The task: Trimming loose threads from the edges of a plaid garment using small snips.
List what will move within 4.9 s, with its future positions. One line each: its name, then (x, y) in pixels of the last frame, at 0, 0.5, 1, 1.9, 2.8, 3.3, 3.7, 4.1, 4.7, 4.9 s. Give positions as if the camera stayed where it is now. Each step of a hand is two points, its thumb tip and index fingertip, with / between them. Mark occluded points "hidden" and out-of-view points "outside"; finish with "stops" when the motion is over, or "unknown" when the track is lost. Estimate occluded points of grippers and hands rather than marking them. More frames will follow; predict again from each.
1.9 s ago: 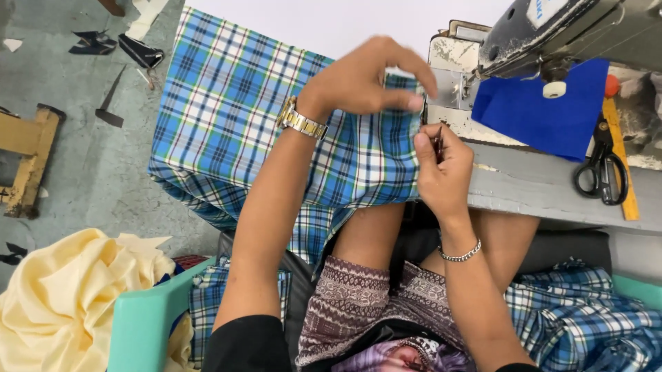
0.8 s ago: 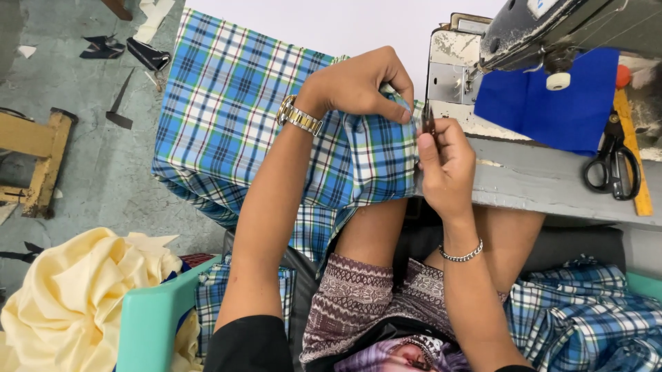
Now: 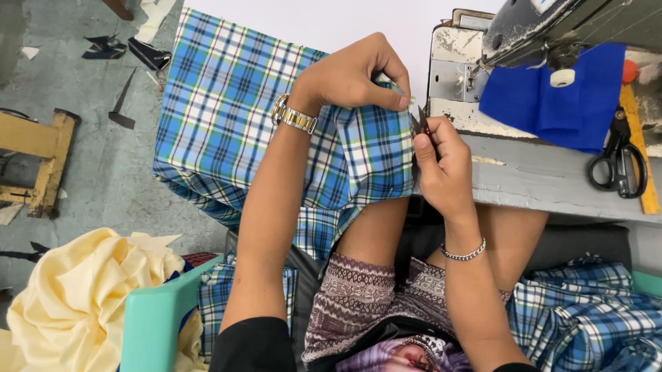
small red-handled thread snips: (424, 125) (423, 128) (423, 128) (424, 129) (424, 128) (425, 128) (424, 128) (424, 129) (424, 129) (438, 122)
left hand: (413, 107)/(408, 113) (415, 113)/(410, 118) (418, 113)/(412, 119) (419, 114)/(410, 120) (420, 107)/(405, 119) (421, 111)/(404, 124) (419, 115)/(400, 126) (420, 114)/(406, 124) (420, 116)/(407, 129) (420, 114)/(403, 125)
right hand: (418, 134)/(418, 143) (418, 137)/(418, 146) (422, 134)/(418, 146) (418, 137)/(419, 148) (418, 137)/(419, 147) (418, 136)/(419, 144) (421, 136)/(419, 146) (418, 137)/(418, 144) (422, 135)/(422, 150) (434, 131)/(426, 134)

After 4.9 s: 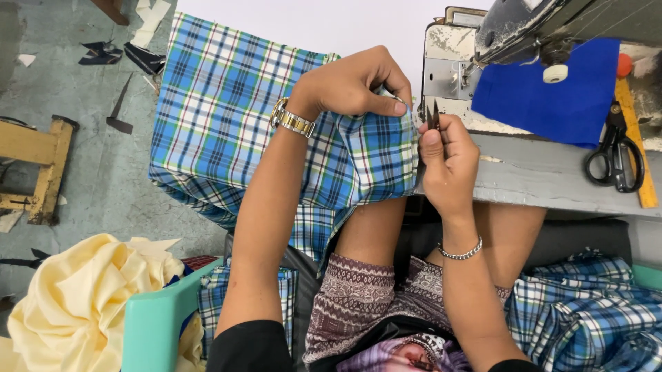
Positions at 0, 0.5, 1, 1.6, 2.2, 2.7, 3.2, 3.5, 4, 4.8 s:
small red-handled thread snips: (433, 121) (421, 128) (420, 129) (420, 129) (421, 126) (419, 128) (444, 126) (439, 141) (442, 139) (423, 126)
left hand: (414, 113)/(398, 124) (415, 114)/(407, 128) (413, 117)/(403, 130) (416, 118)/(398, 129) (416, 117)/(393, 129) (416, 122)/(392, 132) (415, 117)/(388, 124) (417, 113)/(401, 125) (417, 129)/(408, 132) (420, 129)/(418, 127)
right hand: (429, 130)/(421, 133) (415, 135)/(414, 142) (415, 136)/(413, 143) (416, 135)/(413, 143) (419, 134)/(413, 142) (418, 135)/(415, 149) (443, 132)/(425, 129) (401, 147)/(413, 136) (413, 131)/(412, 139) (420, 136)/(422, 151)

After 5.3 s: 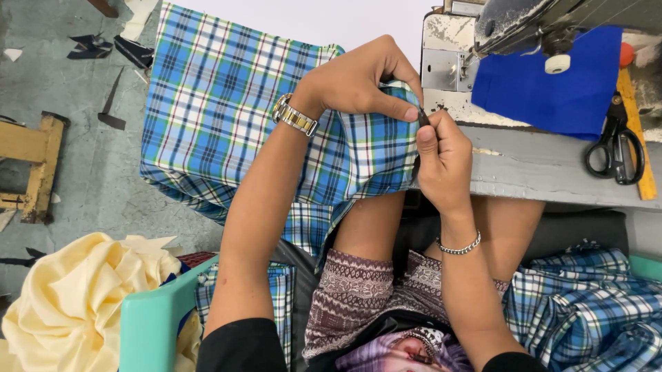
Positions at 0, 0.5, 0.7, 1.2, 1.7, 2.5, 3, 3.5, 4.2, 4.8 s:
blue plaid garment: (252, 125) (251, 125) (251, 127) (251, 127) (248, 128) hidden hidden hidden (285, 176) outside
small red-handled thread snips: (424, 121) (425, 120) (429, 121) (426, 120) (457, 127) (414, 147) (408, 153) (363, 220) (396, 269) outside
right hand: (424, 128)/(426, 146) (425, 128)/(426, 146) (434, 125)/(429, 147) (426, 127)/(425, 144) (473, 120)/(433, 123) (386, 146)/(395, 146) (378, 153)/(388, 156) (331, 230)/(364, 209) (381, 279)/(392, 280) outside

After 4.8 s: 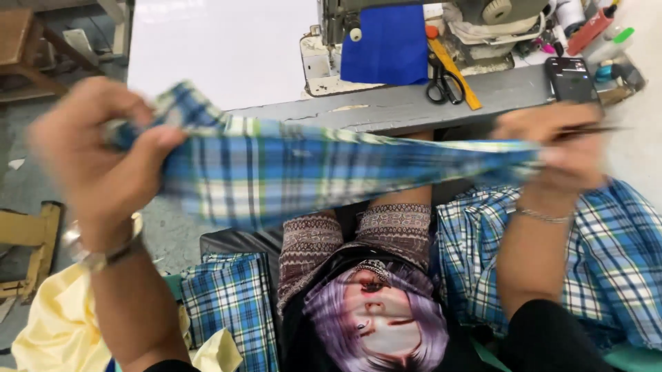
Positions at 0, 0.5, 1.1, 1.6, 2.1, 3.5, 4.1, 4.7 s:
blue plaid garment: (305, 174) (292, 185) (295, 160) (284, 150) (281, 154) stops
small red-handled thread snips: (579, 131) (455, 106) (385, 92) (319, 76) (314, 90) stops
left hand: (177, 132)/(153, 127) (160, 103)/(152, 113) (295, 111)/(290, 104) (297, 106)/(301, 101) (298, 100)/(302, 98) (297, 104)/(303, 101) (297, 104)/(302, 100) (296, 105)/(297, 102)
right hand: (533, 159)/(532, 170) (443, 120)/(452, 121) (379, 97)/(392, 102) (320, 73)/(321, 82) (308, 91)/(315, 92) (306, 94)/(318, 98) stops

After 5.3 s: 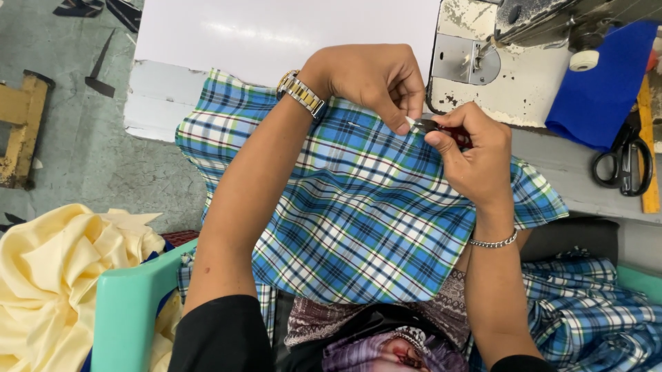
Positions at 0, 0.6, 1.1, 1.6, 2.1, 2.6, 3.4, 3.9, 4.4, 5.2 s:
small red-handled thread snips: (439, 129) (439, 128) (446, 139) (435, 186) (452, 164) (425, 190) (473, 201) (527, 137) (474, 151) (469, 149)
left hand: (410, 137)/(411, 128) (408, 137)/(411, 128) (393, 142)/(404, 133) (394, 134)/(402, 123) (383, 155)/(400, 125) (397, 151)/(407, 128) (421, 146)/(424, 135) (444, 146)/(440, 140) (437, 154)/(441, 151) (441, 152)/(455, 147)
right hand: (427, 130)/(441, 132) (431, 129)/(444, 135) (415, 140)/(435, 132) (411, 159)/(426, 175) (433, 135)/(436, 144) (400, 170)/(411, 157) (461, 183)/(472, 168) (529, 146)/(518, 125) (459, 155)/(474, 145) (459, 147)/(474, 146)

